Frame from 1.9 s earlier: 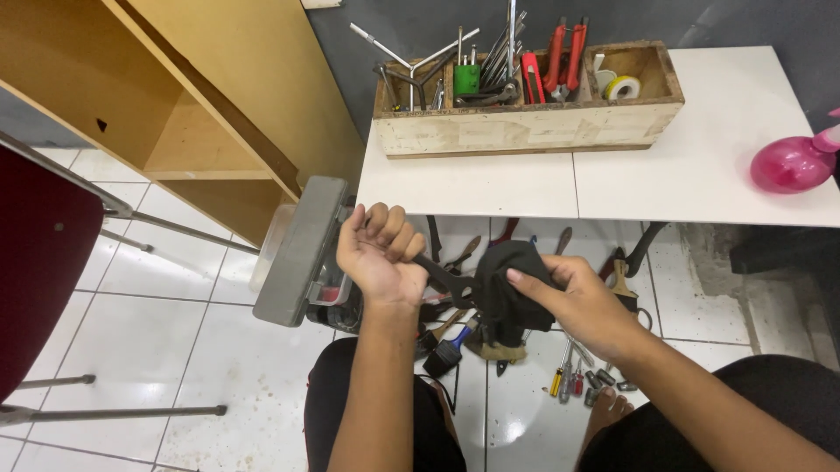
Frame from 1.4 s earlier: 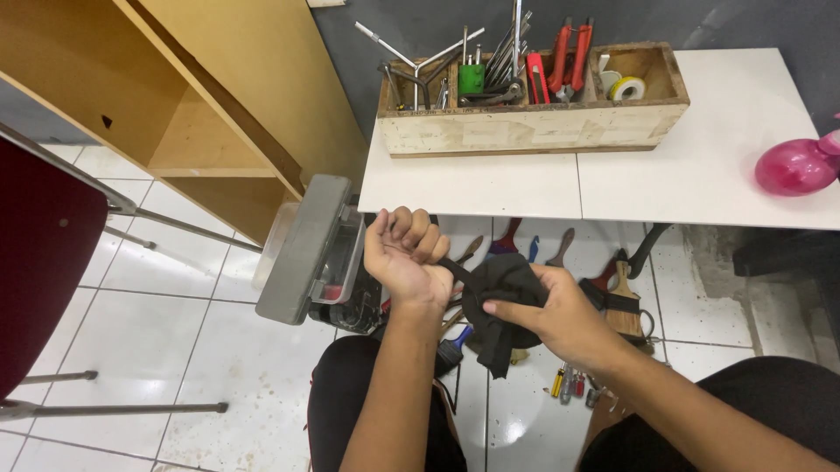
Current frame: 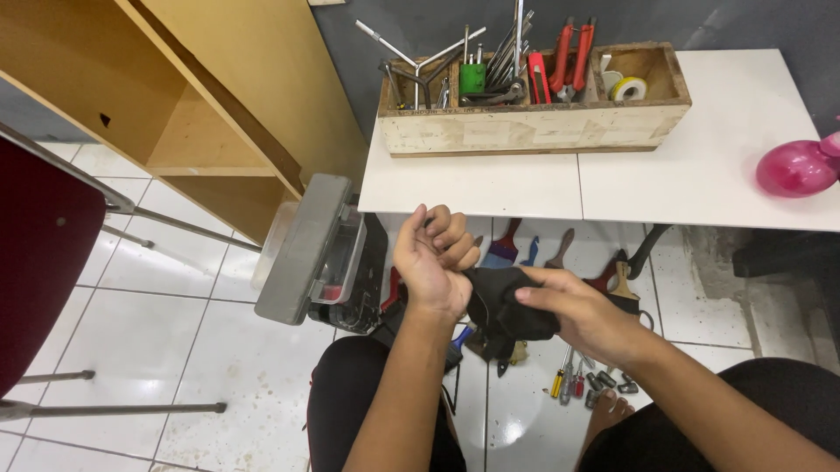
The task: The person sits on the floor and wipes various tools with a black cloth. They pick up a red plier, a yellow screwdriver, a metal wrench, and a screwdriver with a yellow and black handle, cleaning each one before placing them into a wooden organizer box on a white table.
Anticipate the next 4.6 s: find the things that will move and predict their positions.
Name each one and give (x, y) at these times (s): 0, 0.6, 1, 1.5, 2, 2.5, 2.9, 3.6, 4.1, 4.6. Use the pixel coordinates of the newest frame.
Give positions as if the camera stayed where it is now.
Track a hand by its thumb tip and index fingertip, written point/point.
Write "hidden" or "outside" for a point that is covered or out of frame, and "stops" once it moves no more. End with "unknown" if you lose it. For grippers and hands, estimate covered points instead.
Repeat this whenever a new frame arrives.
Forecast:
black cloth: (507, 307) (562, 231) (561, 229) (613, 197) (579, 221) (642, 189) (579, 223) (569, 220) (533, 263) (522, 274)
flat black wrench: (465, 273) (594, 171) (595, 182) (563, 236) (594, 195) (565, 204) (592, 204) (584, 184) (517, 233) (497, 241)
left hand: (423, 205)/(429, 238) (526, 243)/(527, 235) (535, 237)/(539, 235) (534, 250)/(541, 254) (545, 237)/(551, 252) (530, 229)/(545, 248) (552, 242)/(561, 261) (552, 238)/(562, 250) (509, 214)/(529, 217) (487, 213)/(494, 214)
right hand: (513, 297)/(485, 285) (565, 231)/(573, 211) (550, 239)/(567, 220) (618, 187)/(636, 174) (582, 205)/(592, 191) (681, 165)/(665, 160) (591, 198)/(589, 188) (575, 201)/(568, 190) (521, 274)/(511, 250) (515, 281)/(501, 263)

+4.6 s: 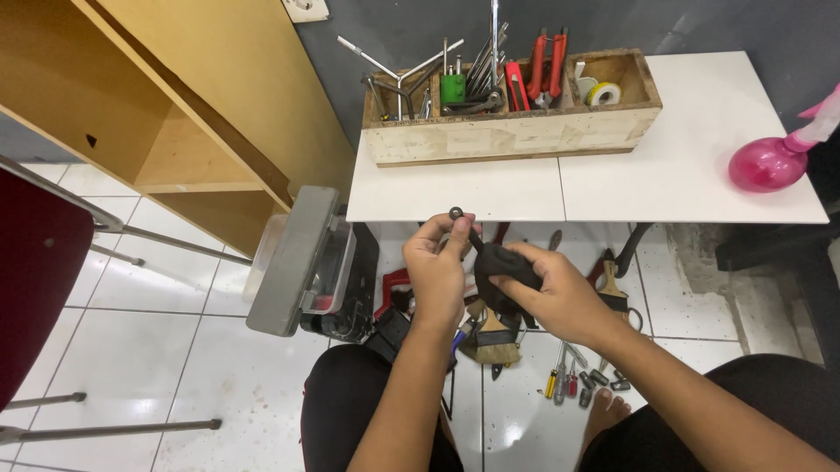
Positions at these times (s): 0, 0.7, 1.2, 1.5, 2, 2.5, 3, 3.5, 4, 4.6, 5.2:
black cloth: (503, 275) (514, 282) (493, 297) (496, 298) (501, 289) (524, 282) (520, 258) (468, 229) (433, 222) (407, 236) (414, 217)
flat black wrench: (478, 244) (438, 246) (450, 267) (446, 267) (467, 264) (459, 266) (473, 267) (487, 269) (474, 245) (456, 124) (426, 85)
left hand: (467, 218)/(474, 218) (392, 209)/(407, 209) (389, 210)/(415, 240) (382, 209)/(404, 237) (427, 207)/(454, 235) (410, 199)/(439, 230) (501, 231)/(516, 272) (420, 215)/(448, 243) (388, 215)/(429, 232) (384, 228)/(408, 207) (401, 212)/(434, 201)
right hand: (496, 282)/(482, 265) (512, 257)/(496, 255) (474, 297)/(468, 280) (477, 297)/(471, 283) (485, 296)/(478, 283) (509, 277)/(507, 262) (527, 239)/(528, 225) (494, 275)/(536, 249) (503, 259)/(506, 254) (490, 96)/(488, 100) (421, 57)/(420, 64)

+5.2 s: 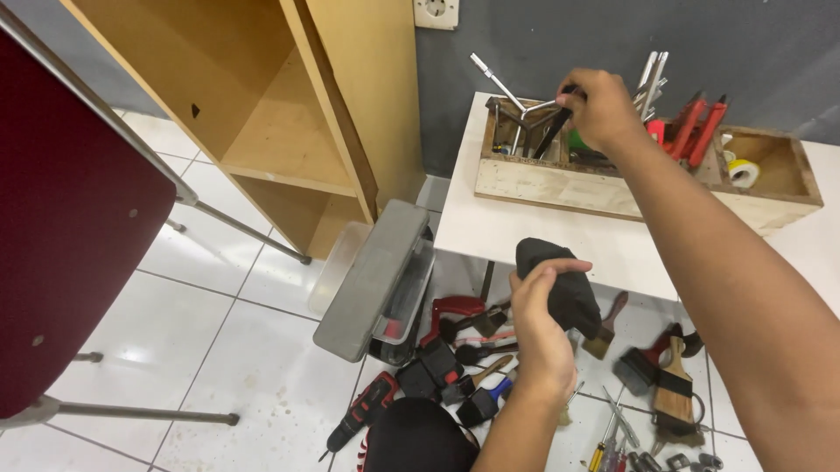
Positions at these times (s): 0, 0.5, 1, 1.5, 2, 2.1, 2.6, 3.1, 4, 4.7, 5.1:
black cloth: (562, 283) (568, 281) (576, 281) (574, 285) (599, 300) (598, 288) (610, 353) (630, 437) (608, 434) (623, 380) (676, 349)
yellow and black screwdriver: hidden hidden hidden hidden hidden hidden hidden (577, 394) (560, 406) (600, 370) (635, 320)
wide wooden paintbrush with pale bristles: (552, 398) (552, 398) (552, 398) (552, 398) (552, 398) (552, 398) (552, 398) (549, 380) (526, 387) stops
left hand: (548, 274)/(591, 271) (558, 274)/(601, 274) (563, 273)/(607, 275) (551, 270)/(581, 277) (603, 324)/(582, 278) (586, 329)/(569, 272) (560, 338)/(560, 329) (567, 423)/(571, 415) (552, 422)/(546, 417) (609, 391)/(596, 385) (636, 339)/(633, 344)
right hand: (562, 96)/(559, 103) (542, 119)/(544, 107) (577, 110)/(561, 101) (566, 216)/(553, 204) (589, 312)/(570, 271) (608, 313)/(588, 275) (602, 341)/(589, 319) (610, 419)/(629, 418) (594, 407)/(608, 415) (629, 357)/(614, 353) (672, 344)/(660, 307)

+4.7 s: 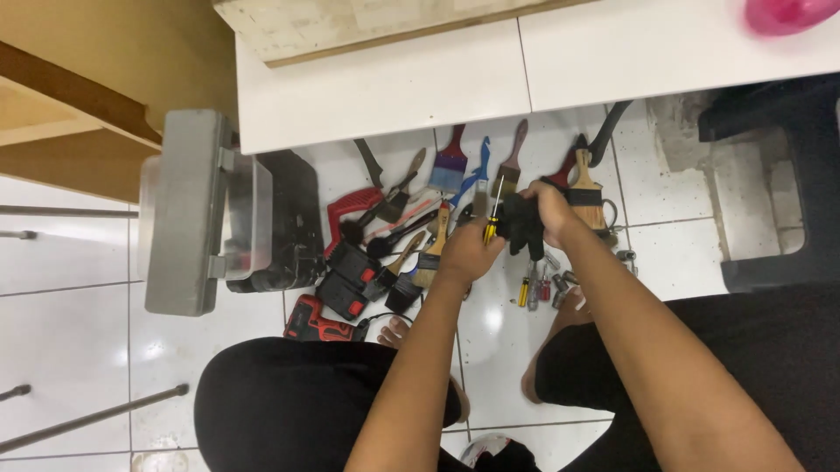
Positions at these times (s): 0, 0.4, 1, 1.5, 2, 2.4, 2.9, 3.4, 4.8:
black cloth: (521, 220) (518, 178) (504, 181) (535, 176) (611, 108) (533, 183) (579, 144) (553, 154) (547, 184)
yellow and black screwdriver: (492, 220) (476, 160) (485, 154) (513, 181) (535, 187) (511, 192) (535, 176) (496, 161) (443, 164)
left hand: (500, 239)/(492, 236) (470, 183)/(478, 189) (475, 173)/(481, 213) (516, 193)/(525, 237) (539, 215)/(545, 236) (500, 190)/(522, 236) (544, 203)/(539, 231) (497, 181)/(511, 210) (460, 154)/(451, 144)
right hand: (518, 195)/(511, 196) (509, 173)/(494, 134) (534, 156)/(532, 138) (517, 157)/(535, 128) (654, 43)/(642, 51) (510, 177)/(525, 139) (561, 115)/(589, 85) (578, 112)/(579, 94) (518, 171)/(535, 129)

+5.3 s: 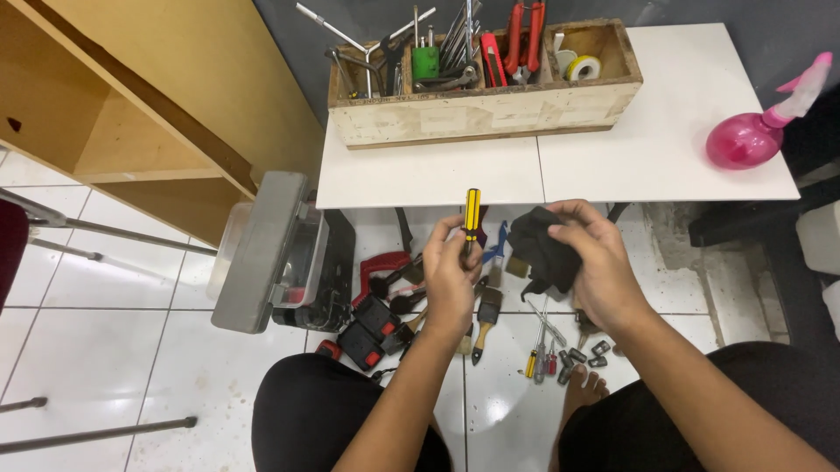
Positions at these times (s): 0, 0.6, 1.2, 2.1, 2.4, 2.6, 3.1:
black cloth: (542, 249) (563, 208) (536, 242) (577, 205) (536, 224) (536, 224) (542, 233)
yellow and black screwdriver: (471, 233) (519, 245) (512, 244) (521, 247) (510, 243) stops
left hand: (458, 234)/(478, 223) (511, 253)/(520, 252) (512, 258)/(523, 246) (514, 261)/(517, 245) (508, 255)/(512, 231) (500, 249)/(510, 232) (507, 243)/(530, 233)
right hand: (549, 228)/(544, 213) (555, 206)/(567, 193) (524, 233)/(522, 228) (589, 190)/(584, 174) (542, 223)/(532, 216) (539, 225)/(528, 217) (535, 235)/(555, 193)

